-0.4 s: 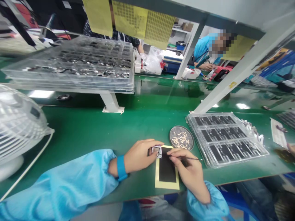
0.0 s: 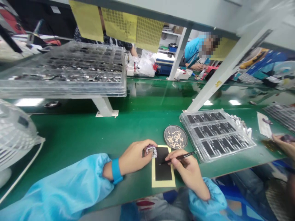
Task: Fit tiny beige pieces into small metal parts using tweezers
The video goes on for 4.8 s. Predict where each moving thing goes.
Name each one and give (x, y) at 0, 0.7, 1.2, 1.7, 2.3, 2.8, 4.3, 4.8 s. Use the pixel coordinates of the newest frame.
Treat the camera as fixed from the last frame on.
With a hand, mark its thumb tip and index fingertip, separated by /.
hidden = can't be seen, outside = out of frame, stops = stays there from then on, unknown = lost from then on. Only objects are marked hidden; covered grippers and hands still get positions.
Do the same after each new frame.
black tweezers: (179, 158) (253, 138) (248, 135) (230, 152) (178, 159) (177, 154) (176, 153) (172, 151)
small square metal housing: (152, 152) (151, 148) (150, 145) (157, 150) (164, 157) (164, 154) stops
small black and silver display module: hidden hidden hidden (217, 149) (166, 155) (165, 154) (166, 156) (164, 154)
left hand: (150, 153)/(157, 147) (158, 149)/(153, 142) (156, 145)/(151, 139) (166, 147)/(159, 146) (166, 152)/(168, 148) (167, 161)/(166, 147) (167, 158)/(170, 148) (164, 156)/(167, 151)
right hand: (172, 157)/(171, 159) (246, 139)/(245, 142) (240, 135)/(243, 137) (222, 151)/(217, 145) (171, 159)/(180, 157) (170, 156)/(178, 154) (163, 157)/(166, 157) (163, 154)/(166, 158)

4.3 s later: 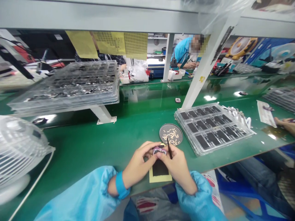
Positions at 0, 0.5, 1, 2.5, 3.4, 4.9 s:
black tweezers: (169, 149) (166, 148) (167, 148) (163, 149) (189, 151) (164, 138)
small square metal housing: (159, 150) (158, 151) (157, 150) (151, 151) hidden (118, 109)
small square metal housing: (178, 99) (178, 99) (178, 99) (178, 99) (178, 99) (137, 141)
left hand: (159, 154)/(162, 145) (158, 152)/(161, 148) (158, 153)/(160, 148) (153, 152)/(159, 147) (152, 107)/(149, 100) (146, 137)/(146, 136)
right hand: (157, 153)/(161, 153) (158, 151)/(161, 155) (158, 151)/(160, 153) (158, 152)/(157, 152) (187, 151)/(180, 154) (156, 141)/(158, 140)

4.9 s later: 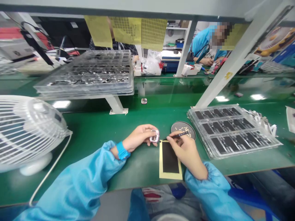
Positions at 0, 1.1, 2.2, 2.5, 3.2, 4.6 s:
black tweezers: (177, 136) (178, 136) (184, 146) (182, 145) (184, 148) (238, 163)
small square metal housing: (154, 136) (155, 143) (159, 142) (159, 142) (159, 142) (167, 140)
left hand: (159, 132)/(158, 132) (159, 141)/(159, 140) (163, 139)/(161, 137) (163, 139)/(161, 137) (163, 139)/(162, 137) (165, 139)/(161, 130)
right hand: (169, 137)/(170, 137) (170, 138)/(169, 137) (174, 145)/(174, 143) (172, 145)/(171, 143) (173, 147)/(172, 144) (241, 155)/(223, 156)

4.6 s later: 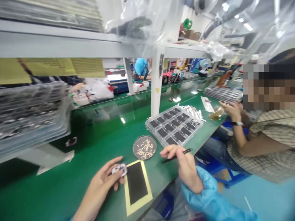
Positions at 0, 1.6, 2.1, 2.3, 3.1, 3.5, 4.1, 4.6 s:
black tweezers: (177, 156) (160, 159) (145, 165) (144, 162) (143, 164) (140, 167) (141, 166) (140, 163)
small square metal housing: (119, 171) (128, 171) (130, 173) (130, 173) (131, 173) (130, 172) (130, 174) (127, 175)
small black and silver display module: hidden (144, 165) (132, 171) (132, 171) (131, 173) (130, 173) (131, 175) (127, 175)
left hand: (123, 167)/(122, 158) (129, 171)/(127, 162) (132, 182)/(132, 162) (132, 182)/(132, 162) (132, 180)/(133, 163) (132, 178)/(134, 166) (130, 178)/(134, 175) (129, 177)/(132, 173)
right hand: (176, 149)/(169, 156) (149, 168)/(151, 164) (135, 174)/(140, 177) (134, 171)/(141, 177) (133, 174)/(139, 167) (129, 176)/(133, 174) (129, 175)/(136, 176) (131, 168)/(132, 166)

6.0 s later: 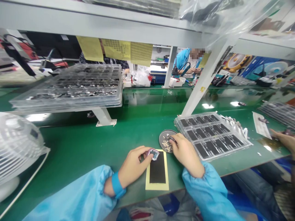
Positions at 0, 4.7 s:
small square metal housing: (153, 154) (123, 112)
right hand: (172, 140)/(170, 138) (205, 160)/(198, 157)

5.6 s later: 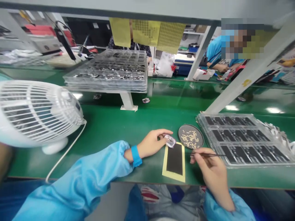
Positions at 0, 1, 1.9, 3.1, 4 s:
black tweezers: (207, 155) (200, 158) (206, 147) (184, 139) (196, 153)
small square metal housing: (170, 141) (172, 150) (170, 143) (163, 146) (168, 146)
left hand: (169, 139)/(173, 134) (176, 148)/(179, 144) (176, 138)/(175, 137) (164, 144)/(168, 146) (171, 144)/(172, 141)
right hand: (197, 154)/(196, 153) (187, 156)/(186, 154) (194, 147)/(194, 145) (174, 140)/(174, 140) (181, 150)/(183, 147)

